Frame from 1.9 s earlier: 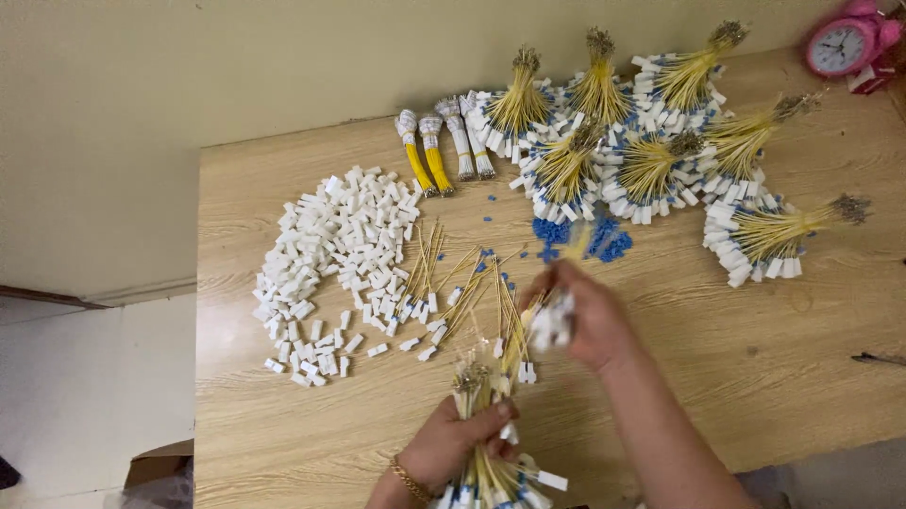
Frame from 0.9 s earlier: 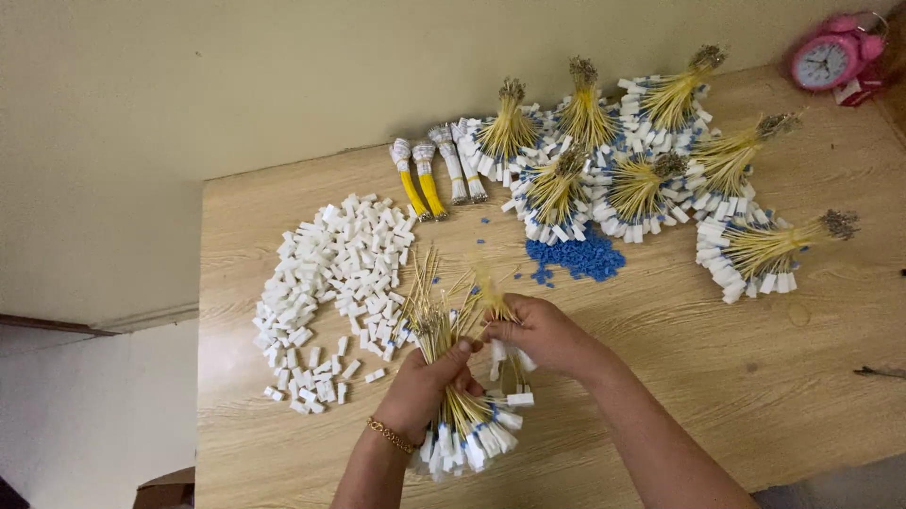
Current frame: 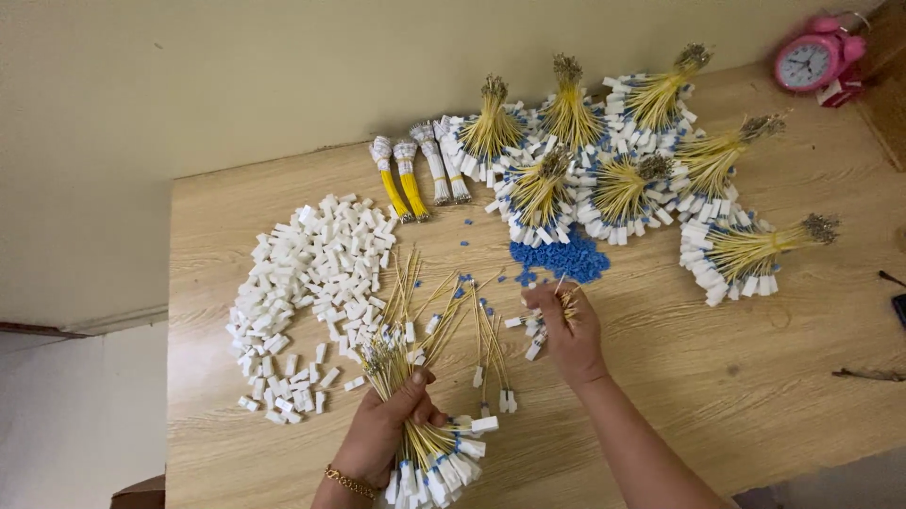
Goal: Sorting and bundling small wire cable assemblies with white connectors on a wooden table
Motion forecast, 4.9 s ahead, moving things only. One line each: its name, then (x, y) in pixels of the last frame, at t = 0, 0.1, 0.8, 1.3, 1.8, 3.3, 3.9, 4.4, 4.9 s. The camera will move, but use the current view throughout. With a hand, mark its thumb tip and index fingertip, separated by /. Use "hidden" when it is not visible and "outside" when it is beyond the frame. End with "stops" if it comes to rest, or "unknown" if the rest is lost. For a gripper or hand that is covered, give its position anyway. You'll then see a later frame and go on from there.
large yellow wire bundle with white connectors: (418, 431) (419, 431) (443, 429) (458, 397) (444, 407) (439, 390) (453, 435) (337, 447) (355, 441)
small bunch of yellow wires with white connectors: (552, 314) (555, 309) (539, 306) (524, 312) (531, 313) (464, 365) hidden hidden hidden
left hand: (423, 375)/(432, 383) (423, 375)/(432, 381) (460, 375)/(463, 377) (484, 351)/(477, 364) (465, 360)/(462, 343) (448, 334)/(462, 345) (463, 393)/(472, 382) (320, 390)/(331, 400) (350, 381)/(362, 387)
right hand: (547, 291)/(533, 300) (554, 284)/(542, 303) (565, 270)/(540, 283) (517, 269)/(489, 291) (565, 243)/(547, 253) (476, 299)/(429, 278) (407, 278)/(368, 287) (464, 353)/(506, 364) (488, 335)/(496, 351)

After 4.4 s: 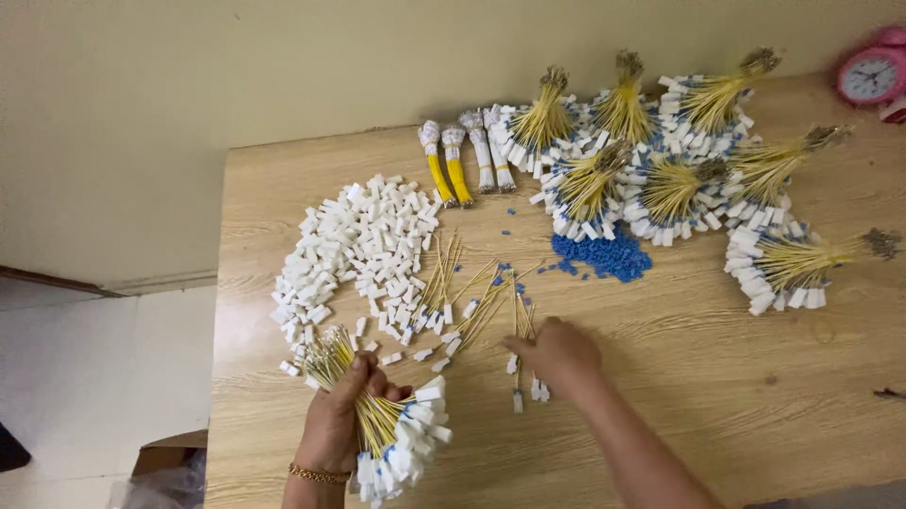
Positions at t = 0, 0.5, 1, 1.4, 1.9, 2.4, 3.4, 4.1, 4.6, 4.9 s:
large yellow wire bundle with white connectors: (375, 414) (392, 411) (377, 418) (372, 419) (400, 418) (406, 427) (392, 437) (390, 443) (370, 435) (359, 426)
few loose yellow wires with white connectors: (525, 346) (532, 333) (509, 317) (514, 291) (566, 289) (540, 302) (506, 298) (543, 319) (442, 269) (451, 281)
left hand: (362, 358)/(371, 369) (391, 353)/(400, 360) (377, 365)/(388, 372) (374, 365)/(385, 368) (402, 368)/(412, 371) (410, 377)/(417, 381) (392, 389)/(401, 390) (389, 392)/(398, 394) (374, 388)/(384, 388) (363, 383)/(373, 381)
right hand: (500, 338)/(540, 352) (521, 323)/(528, 339) (459, 303)/(514, 307) (506, 304)/(516, 307) (560, 276)/(549, 288) (532, 303)/(522, 282) (479, 299)/(488, 305) (510, 322)/(517, 329) (406, 273)/(431, 299) (441, 282)/(448, 289)

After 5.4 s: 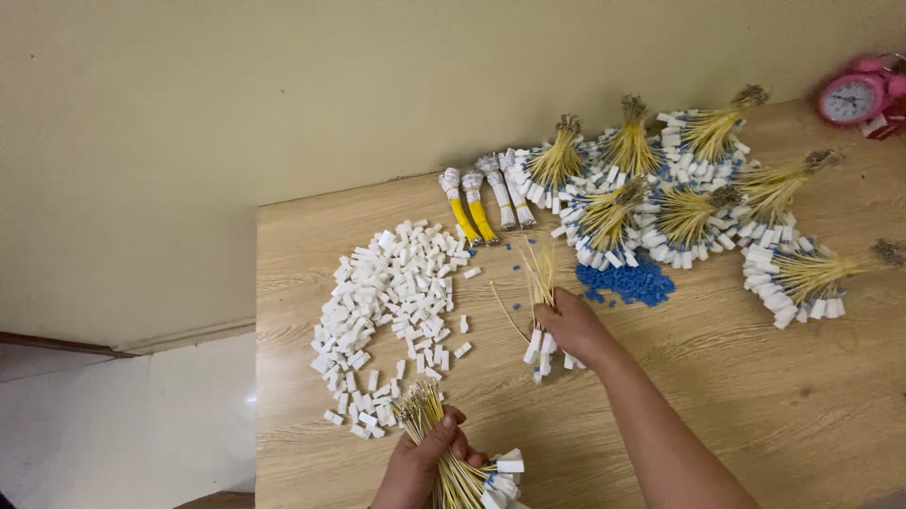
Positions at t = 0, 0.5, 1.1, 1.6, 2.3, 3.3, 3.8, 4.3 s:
large yellow wire bundle with white connectors: (450, 467) (455, 474) (470, 476) (465, 479) (460, 471) (549, 376) (554, 398) (561, 411)
few loose yellow wires with white connectors: (545, 314) (518, 324) (569, 313) (542, 348) (527, 340) (583, 324) hidden hidden
left hand: (452, 418)/(459, 419) (454, 426)/(460, 424) (471, 427)/(479, 426) (464, 426)/(470, 428) (461, 422)/(468, 424) (565, 343)/(561, 353) (562, 374)/(570, 355) (567, 352)/(578, 350)
right hand: (538, 308)/(539, 316) (510, 323)/(511, 331) (557, 308)/(538, 324) (530, 333)/(526, 332) (511, 329)/(512, 336) (554, 303)/(518, 281) (559, 338)/(535, 282) (652, 257)/(591, 212)

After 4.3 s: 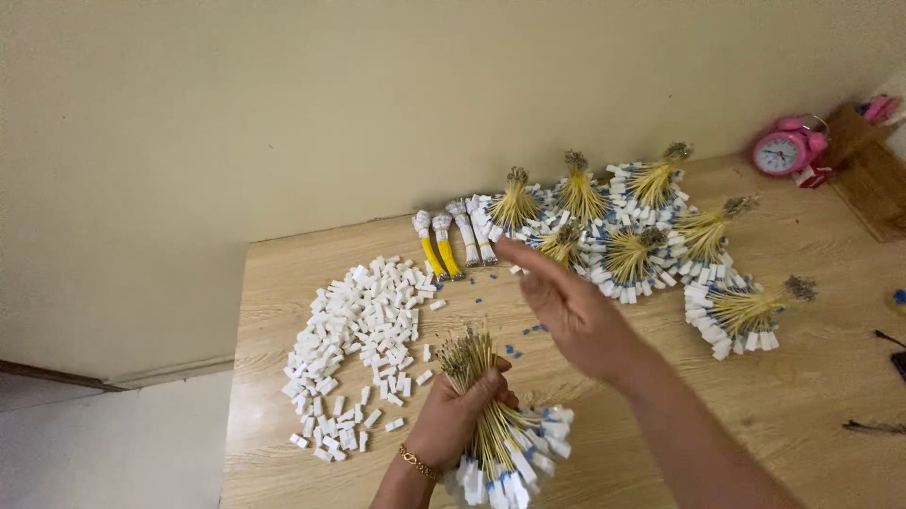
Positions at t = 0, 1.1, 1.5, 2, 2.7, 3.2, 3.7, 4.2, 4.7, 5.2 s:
large yellow wire bundle with white connectors: (493, 424) (465, 446) (432, 429) (441, 424) (450, 418) (572, 365) (579, 352) (586, 351) (572, 331) (588, 366)
thin yellow rubber band: (779, 370) (779, 370) (779, 370) (779, 370) (775, 374) (606, 295) (626, 364) (650, 309) (633, 311) (608, 309)
left hand: (497, 370)/(511, 370) (446, 390)/(454, 389) (394, 384)/(407, 392) unknown
right hand: (525, 278)/(497, 245) (500, 406)/(491, 377) (518, 387)/(484, 374) (612, 299)/(619, 294) (754, 371)/(759, 384) (602, 304)/(605, 317) (609, 401)/(600, 401) (631, 348)/(630, 278) (585, 339)/(611, 278) (573, 342)/(603, 269)

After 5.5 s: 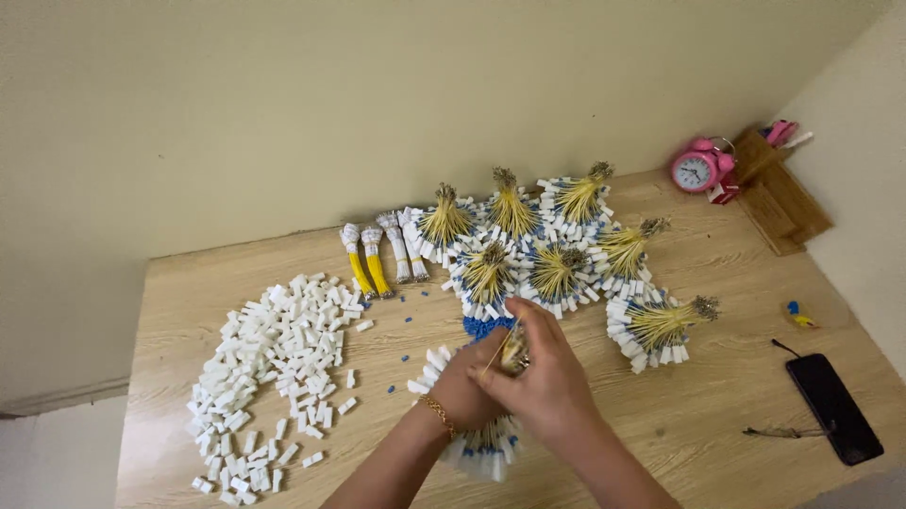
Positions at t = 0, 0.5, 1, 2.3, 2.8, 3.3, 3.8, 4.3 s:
large yellow wire bundle with white connectors: (481, 396) (474, 372) (479, 384) (454, 331) (462, 324) (473, 317) (526, 313) (529, 311)
thin yellow rubber band: (498, 351) (506, 346) (497, 344) (508, 312) (513, 314) (520, 301) (554, 283) (548, 306)
left hand: (516, 383)/(526, 352) (535, 380)/(521, 334) (496, 356)/(492, 355) (516, 347)/(495, 312) (506, 328)/(499, 322) (510, 324)/(512, 305) (514, 306)/(509, 298) (540, 313)/(536, 324)
right hand: (471, 373)/(508, 302) (498, 327)/(494, 339) (538, 386)/(545, 380) (496, 309)/(497, 298) (508, 299)/(520, 303) (510, 298)/(514, 293) (554, 289)/(545, 282) (553, 318)/(546, 299)

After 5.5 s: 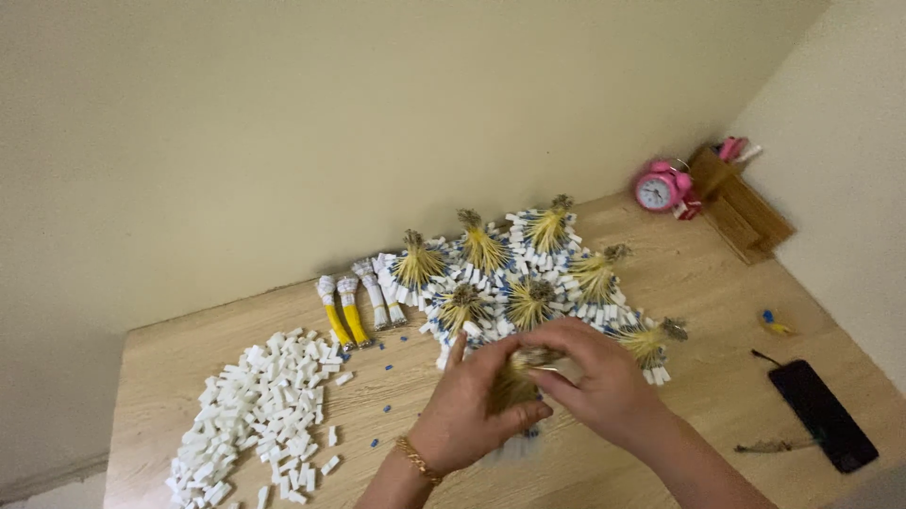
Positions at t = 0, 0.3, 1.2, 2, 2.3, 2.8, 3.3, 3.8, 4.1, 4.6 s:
large yellow wire bundle with white connectors: (510, 382) (508, 404) (545, 388) (572, 371) (586, 363) stops
yellow wire bundle with white connectors: (460, 310) (460, 310) (460, 310) (460, 310) (462, 311) (430, 311) (344, 373) (329, 384) (320, 384) (384, 329)
pile of small blue plastic pieces: (500, 363) (500, 363) (500, 363) (500, 363) (500, 363) (497, 340) (463, 339) (450, 349) (436, 350) (445, 376)
left hand: (544, 412)/(529, 343) (496, 373)/(497, 359) (564, 389)/(568, 367) (432, 444)/(416, 408) (479, 331)/(432, 294) (430, 295)/(433, 296) (332, 359)/(331, 357) (314, 370)/(311, 367) (314, 376)/(309, 370) (380, 317)/(378, 310)
right hand: (527, 374)/(523, 338) (515, 363)/(518, 324) (554, 414)/(549, 392) (584, 377)/(610, 352) (494, 414)/(506, 383) (506, 378)/(521, 348) (449, 402)/(463, 361) (448, 360)/(461, 329) (444, 359)/(445, 329) (409, 419)/(394, 389)

